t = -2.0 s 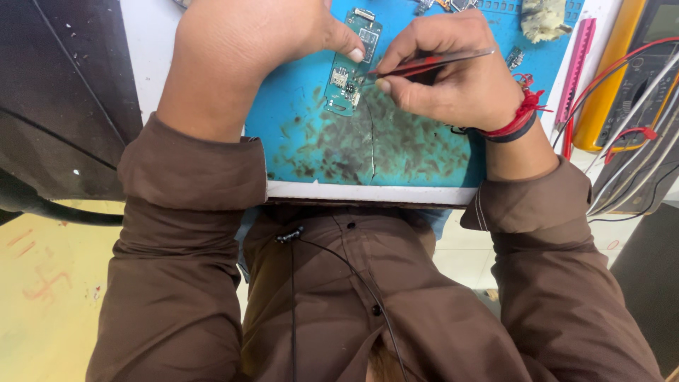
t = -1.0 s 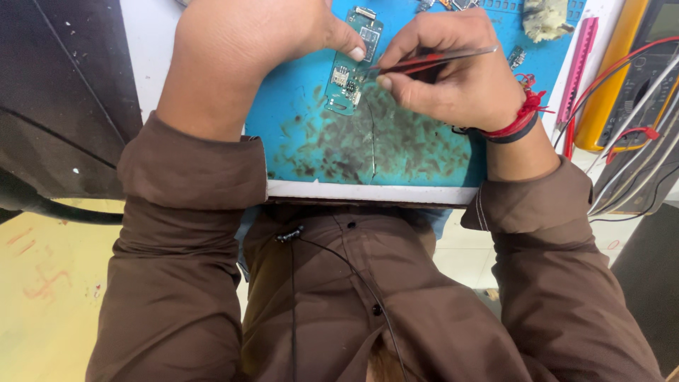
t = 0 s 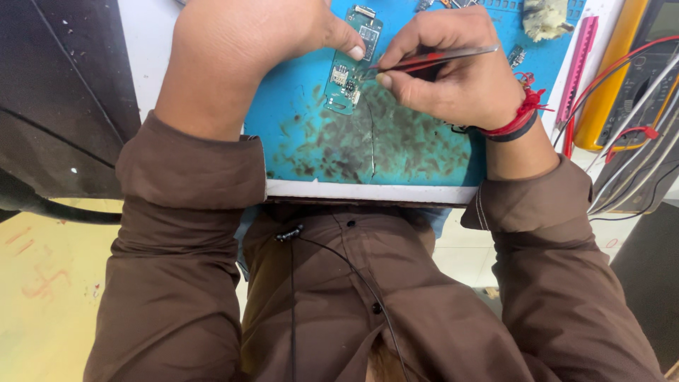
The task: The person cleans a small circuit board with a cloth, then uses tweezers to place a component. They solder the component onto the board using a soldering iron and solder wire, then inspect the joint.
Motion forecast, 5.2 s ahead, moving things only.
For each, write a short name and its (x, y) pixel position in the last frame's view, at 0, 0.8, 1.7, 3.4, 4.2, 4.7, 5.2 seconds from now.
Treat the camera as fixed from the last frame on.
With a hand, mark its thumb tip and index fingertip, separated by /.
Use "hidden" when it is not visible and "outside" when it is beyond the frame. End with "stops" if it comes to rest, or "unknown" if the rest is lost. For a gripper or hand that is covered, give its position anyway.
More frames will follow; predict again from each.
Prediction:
red-handled tweezers: (430, 59) (431, 60) (432, 59) (496, 20) (407, 106) (358, 163) (263, 233)
left hand: (357, 51)/(333, 23) (355, 51)/(333, 23) (355, 54)/(333, 23) (367, 66)/(342, 22) (355, 151)/(336, 118) (342, 170)/(335, 118) (301, 226)/(286, 211)
right hand: (384, 79)/(394, 72) (387, 77)/(392, 71) (385, 77)/(394, 73) (452, 24)/(450, 21) (366, 122)/(381, 113) (347, 192)/(345, 146) unknown

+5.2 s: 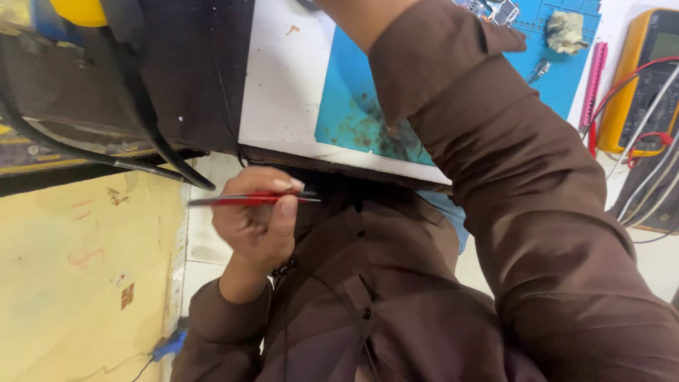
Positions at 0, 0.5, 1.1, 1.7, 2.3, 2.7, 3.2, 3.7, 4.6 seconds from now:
red-handled tweezers: (255, 198) (224, 189) outside outside (329, 1) (333, 7) stops
grey soldering iron: hidden hidden (473, 75) (477, 84) (458, 106) (448, 107) stops
left hand: (290, 196)/(277, 180) (251, 178)/(215, 175) (345, 5)/(342, 2) (351, 18)/(348, 18) (352, 29)/(348, 25) (353, 26)/(350, 22) stops

